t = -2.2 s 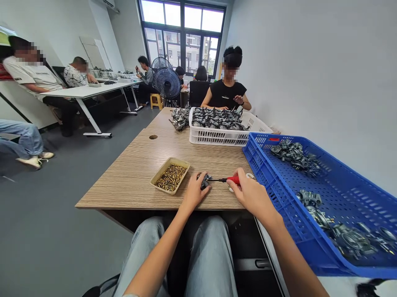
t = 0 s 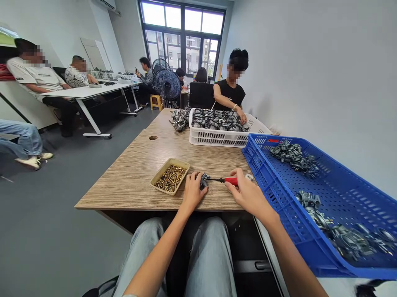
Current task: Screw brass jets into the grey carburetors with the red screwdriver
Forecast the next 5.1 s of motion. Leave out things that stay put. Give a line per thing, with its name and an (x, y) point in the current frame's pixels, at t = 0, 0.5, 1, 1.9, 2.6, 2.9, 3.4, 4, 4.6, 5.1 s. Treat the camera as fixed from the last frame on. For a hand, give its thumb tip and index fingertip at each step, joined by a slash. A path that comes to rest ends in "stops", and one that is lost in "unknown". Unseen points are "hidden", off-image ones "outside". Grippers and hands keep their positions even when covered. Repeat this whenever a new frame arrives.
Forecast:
red-handled screwdriver: (226, 180) (226, 179) (231, 174) (214, 179) (208, 173) stops
white C-shaped plastic float: (229, 188) (229, 188) (229, 188) (229, 188) (219, 178) (206, 181) stops
left hand: (205, 186)/(205, 172) (205, 186)/(205, 173) (205, 184)/(202, 172) (193, 172)/(197, 176) (200, 176)/(198, 173) (203, 178)/(202, 177) (203, 178)/(202, 178) (204, 179)/(203, 179) (205, 180)/(201, 178) (206, 179)/(200, 177)
right hand: (227, 182)/(230, 179) (229, 180)/(234, 180) (233, 172)/(235, 175) (223, 183)/(225, 177) (222, 184)/(225, 181) (213, 187)/(213, 184) (213, 188)/(211, 183) (210, 188)/(211, 186) (210, 189)/(208, 179) (209, 188)/(210, 180)

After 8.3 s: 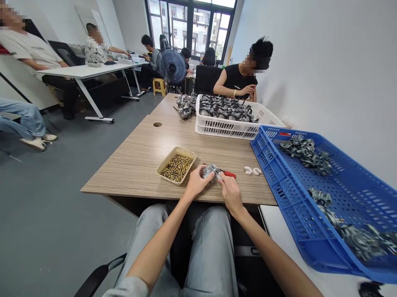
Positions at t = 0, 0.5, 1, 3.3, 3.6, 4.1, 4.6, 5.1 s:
white C-shaped plastic float: (220, 176) (221, 176) (220, 176) (214, 164) stops
white C-shaped plastic float: (248, 170) (248, 170) (248, 170) (242, 169) (227, 173) (221, 178) (216, 174) (211, 176)
left hand: (213, 173)/(210, 167) (214, 174)/(211, 168) (214, 173)/(210, 167) (203, 163)/(204, 168) (203, 162)/(203, 168) (205, 164)/(204, 167) stops
right hand: (221, 181)/(218, 171) (221, 180)/(218, 171) (221, 180)/(218, 172) (244, 166)/(242, 165) (228, 170)/(227, 168) (221, 177)/(220, 175) (216, 177)/(217, 178) (212, 181)/(209, 181)

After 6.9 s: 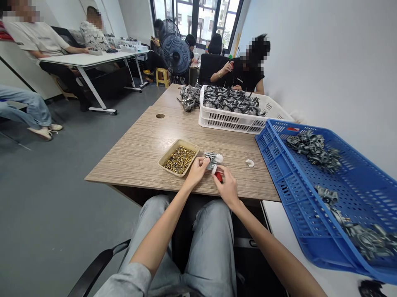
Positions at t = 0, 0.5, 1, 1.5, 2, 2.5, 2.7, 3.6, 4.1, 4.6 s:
grey carburetor: (212, 162) (212, 162) (213, 162) (213, 161) (232, 158) (296, 181) outside hidden hidden hidden
white C-shaped plastic float: (219, 158) (220, 158) (221, 160) (223, 161) (240, 151) (308, 172) hidden hidden hidden hidden
left hand: (210, 158)/(207, 160) (211, 159)/(208, 160) (212, 160)/(208, 160) (216, 165)/(208, 160) (238, 162)/(226, 160) (256, 179)/(250, 169) (247, 180)/(243, 171) (250, 186)/(247, 177) (249, 187)/(247, 180) (248, 187)/(247, 181)
right hand: (214, 175)/(215, 166) (214, 175)/(215, 167) (214, 174)/(217, 166) (215, 173)/(218, 168) (229, 163)/(236, 157) (288, 188)/(305, 184) outside unknown

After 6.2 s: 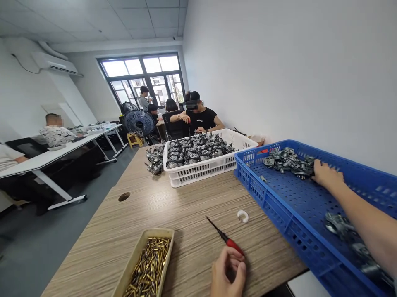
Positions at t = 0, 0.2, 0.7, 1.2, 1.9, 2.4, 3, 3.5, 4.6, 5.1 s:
grey carburetor: (310, 169) (315, 172) (281, 183) (229, 199) (198, 247) (201, 250) (203, 263) stops
left hand: (243, 262)/(243, 262) (243, 262)/(243, 262) (247, 265)/(243, 259) (228, 272)/(210, 238) (206, 267)/(194, 239) (207, 269)/(197, 247) (206, 286)/(196, 254) (140, 259)/(146, 254) outside (141, 295)/(146, 296)

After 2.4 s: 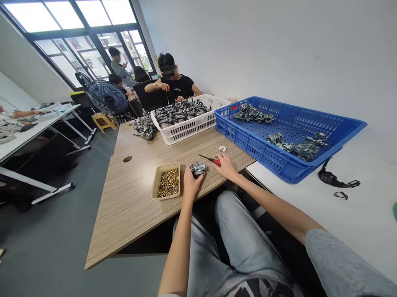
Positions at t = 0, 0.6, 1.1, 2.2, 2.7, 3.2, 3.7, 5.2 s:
left hand: (203, 173)/(195, 165) (204, 173)/(196, 161) (160, 179)/(162, 178) (166, 193)/(167, 194) (167, 190)/(170, 192) (166, 191)/(170, 194) (166, 192)/(169, 195) (196, 173)/(197, 172)

